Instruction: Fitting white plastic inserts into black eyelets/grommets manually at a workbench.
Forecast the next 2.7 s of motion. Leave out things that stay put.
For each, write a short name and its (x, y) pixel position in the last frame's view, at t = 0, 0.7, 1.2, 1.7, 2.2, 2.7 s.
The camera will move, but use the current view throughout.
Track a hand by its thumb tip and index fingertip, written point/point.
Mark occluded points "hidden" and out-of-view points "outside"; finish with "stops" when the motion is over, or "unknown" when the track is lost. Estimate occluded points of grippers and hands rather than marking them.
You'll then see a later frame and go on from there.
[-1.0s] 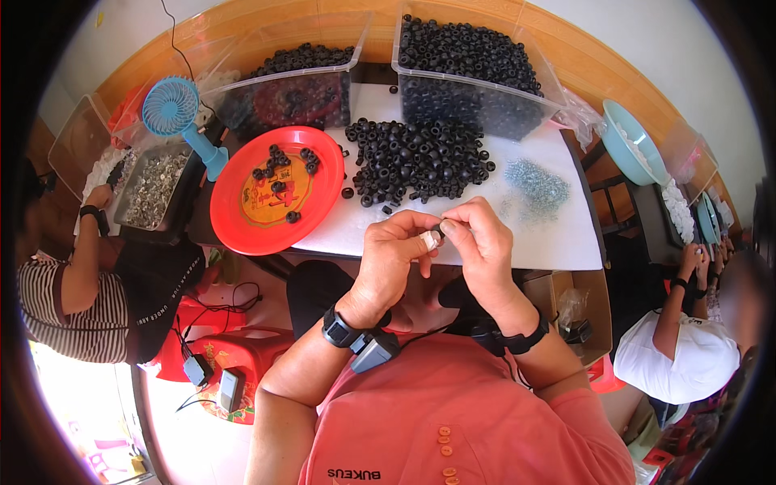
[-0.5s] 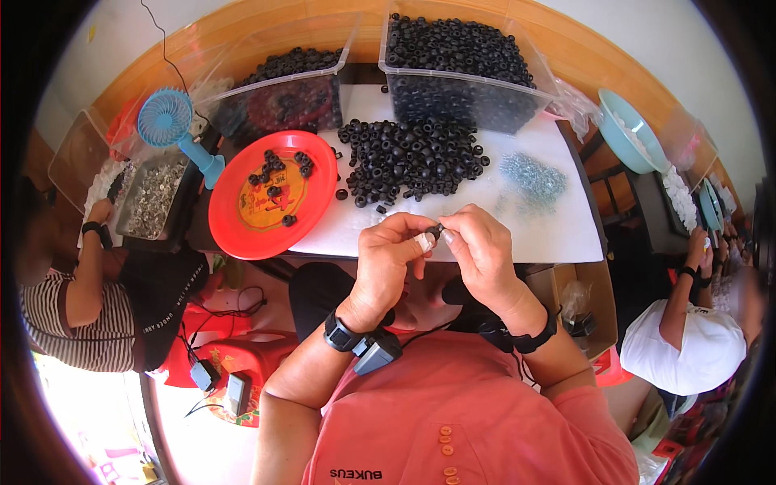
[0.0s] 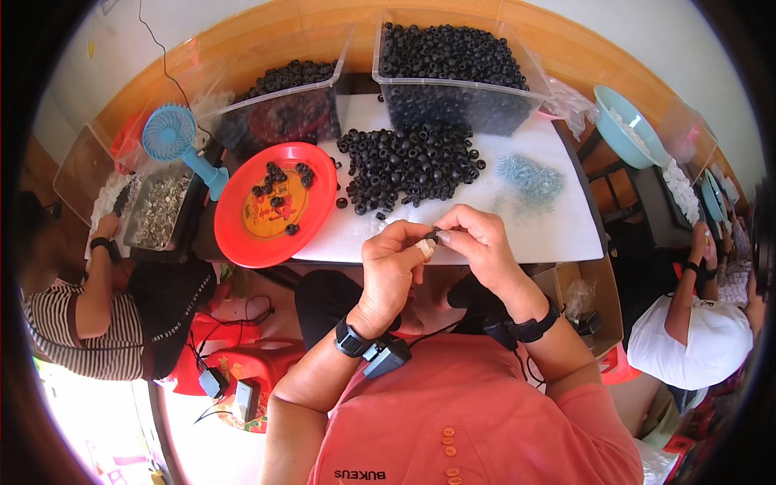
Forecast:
small black plastic grommet: (433, 235) (431, 247) (435, 260) (437, 271) (421, 288) (424, 294)
left hand: (429, 241)/(432, 235) (426, 248)/(428, 242) (429, 259)/(434, 252) (430, 270)/(439, 278) (417, 291)/(423, 298) (419, 295)/(427, 298)
right hand: (446, 238)/(445, 232) (446, 250)/(447, 245) (446, 272)/(449, 261) (435, 272)/(447, 267) (416, 294)/(430, 282) (414, 304)/(431, 288)

